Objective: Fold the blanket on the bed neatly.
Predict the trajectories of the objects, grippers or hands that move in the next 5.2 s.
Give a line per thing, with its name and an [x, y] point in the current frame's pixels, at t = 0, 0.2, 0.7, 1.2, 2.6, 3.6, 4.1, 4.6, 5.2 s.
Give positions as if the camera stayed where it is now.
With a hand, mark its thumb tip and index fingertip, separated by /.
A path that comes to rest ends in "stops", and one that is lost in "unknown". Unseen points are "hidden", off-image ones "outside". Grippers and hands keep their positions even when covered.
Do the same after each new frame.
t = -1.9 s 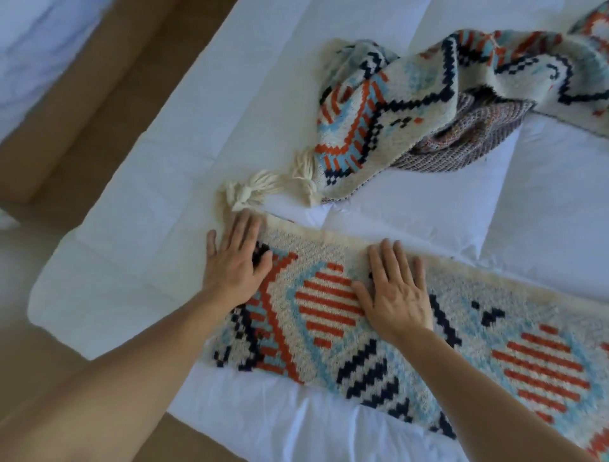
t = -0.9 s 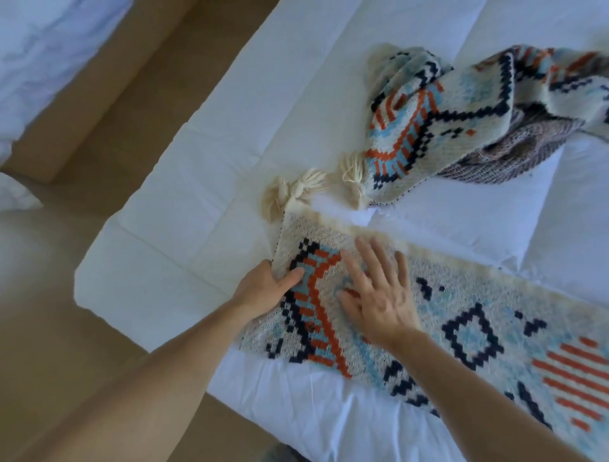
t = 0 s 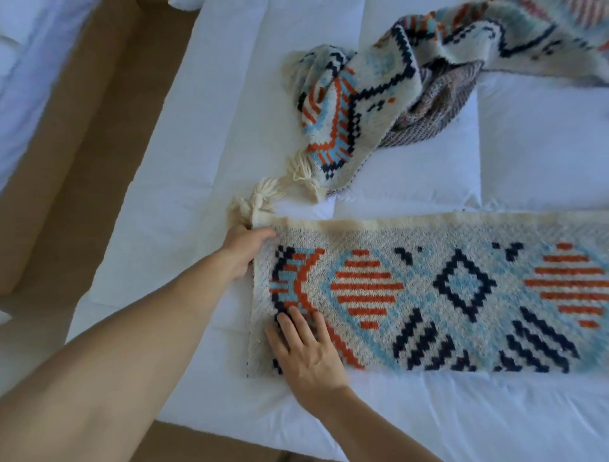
patterned knit blanket with tassels: [457, 293] [461, 296] [532, 294] outside [581, 295] [580, 294] [597, 295] [598, 294] [590, 299]
left hand: [277, 233]/[272, 229] [272, 232]/[269, 221] [357, 148]/[355, 156] outside outside/[604, 183] [552, 310]/[486, 271] [522, 350]/[480, 303] [470, 353]/[462, 318] [507, 383]/[475, 304]
right hand: [291, 374]/[276, 321] [286, 356]/[280, 324] [408, 334]/[420, 325] outside outside outside outside outside outside

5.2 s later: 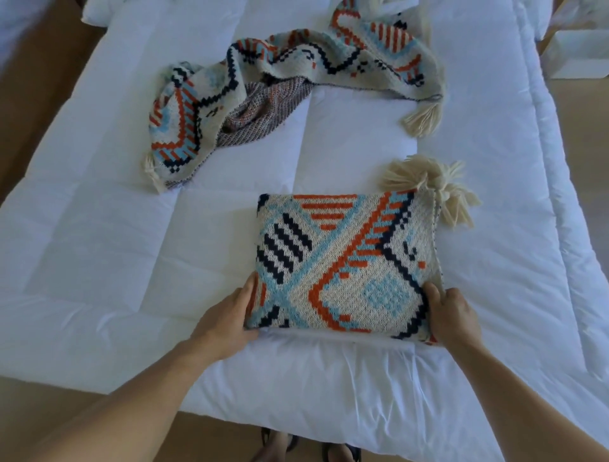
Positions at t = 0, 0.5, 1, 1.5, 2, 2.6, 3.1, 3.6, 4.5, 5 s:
left hand: [270, 331]/[253, 269] [280, 221]/[277, 202] [289, 197]/[264, 203] [283, 196]/[278, 226] [279, 212]/[248, 211] [314, 228]/[301, 202] [317, 296]/[309, 255] [328, 287]/[335, 254] [315, 237]/[307, 203] [292, 247]/[284, 249]
right hand: [429, 282]/[437, 304] [410, 201]/[425, 216] [415, 189]/[441, 197] [417, 214]/[432, 231] [424, 220]/[445, 229] [393, 230]/[413, 205] [347, 296]/[362, 255] [351, 292]/[358, 258] [363, 245]/[379, 214] [402, 242]/[424, 249]

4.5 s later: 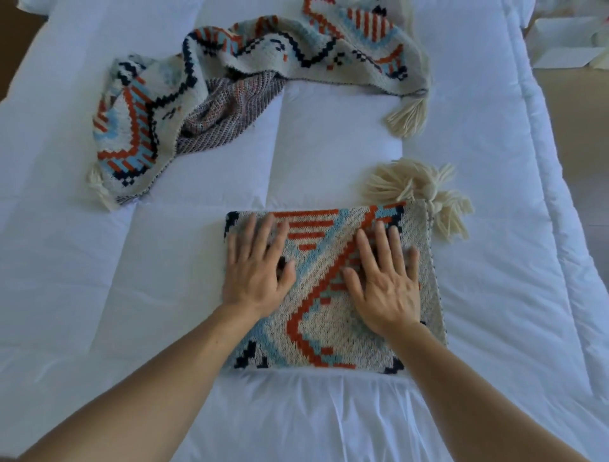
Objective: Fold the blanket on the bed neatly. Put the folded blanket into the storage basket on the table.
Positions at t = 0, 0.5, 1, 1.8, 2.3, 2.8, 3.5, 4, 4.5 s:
left hand: [292, 259]/[282, 219] [266, 271]/[258, 272] [249, 239]/[241, 241] unknown
right hand: [347, 267]/[364, 230] [391, 262]/[415, 264] [421, 266]/[433, 257] unknown

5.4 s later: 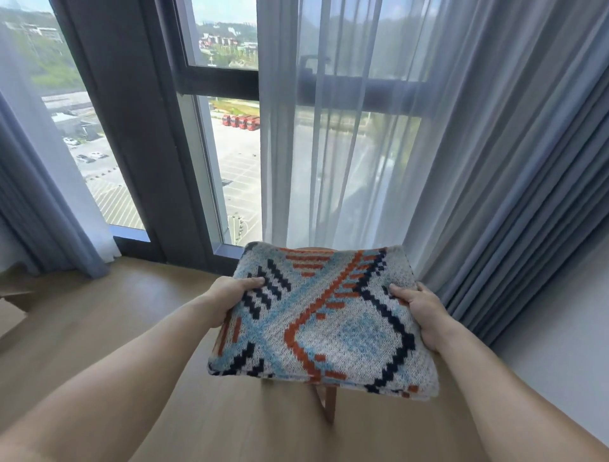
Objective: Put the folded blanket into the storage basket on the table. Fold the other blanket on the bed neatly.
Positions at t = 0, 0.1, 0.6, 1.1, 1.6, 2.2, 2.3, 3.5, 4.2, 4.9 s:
patterned knit blanket with tassels: [325, 317] [318, 305] [305, 286] [345, 288] [342, 289] [341, 298] stops
left hand: [269, 283]/[259, 292] [268, 274]/[258, 282] [266, 267]/[257, 277] [308, 278]/[299, 284] [304, 285]/[299, 288] [327, 297]/[320, 279] [325, 300]/[315, 281] [330, 339]/[328, 311] [321, 304]/[310, 287] [273, 322]/[259, 324]
right hand: [388, 293]/[401, 284] [376, 284]/[386, 277] [346, 278]/[352, 275] [376, 285]/[381, 287] [371, 285]/[382, 276] [346, 301]/[348, 287] [348, 302]/[355, 286] [344, 343]/[346, 327] [346, 308]/[353, 291] [303, 317]/[312, 317]

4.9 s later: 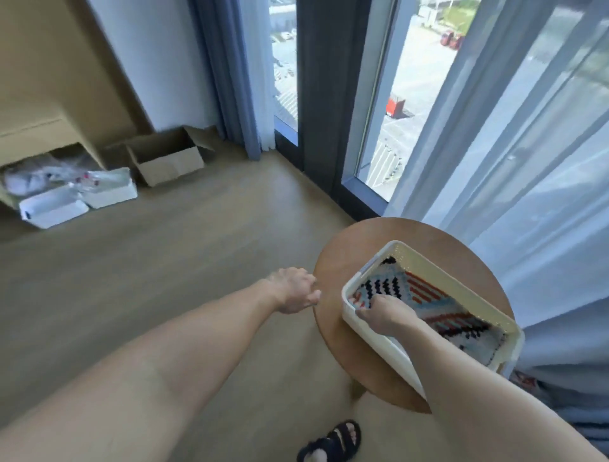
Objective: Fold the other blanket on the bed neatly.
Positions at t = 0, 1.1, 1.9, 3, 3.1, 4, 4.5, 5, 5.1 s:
right hand: [360, 306]/[373, 312] outside unknown

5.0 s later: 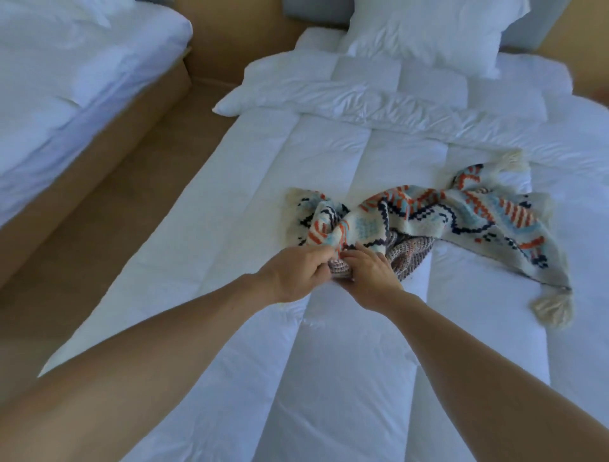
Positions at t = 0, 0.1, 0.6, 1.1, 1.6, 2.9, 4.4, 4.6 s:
patterned knit blanket with tassels: [419, 229] [427, 227] [417, 225] [453, 231] [427, 271] [454, 239] [467, 249] [489, 263]
left hand: [324, 262]/[326, 263] [319, 239]/[324, 238] outside unknown
right hand: [333, 275]/[338, 264] [349, 264]/[360, 270] [579, 208]/outside unknown

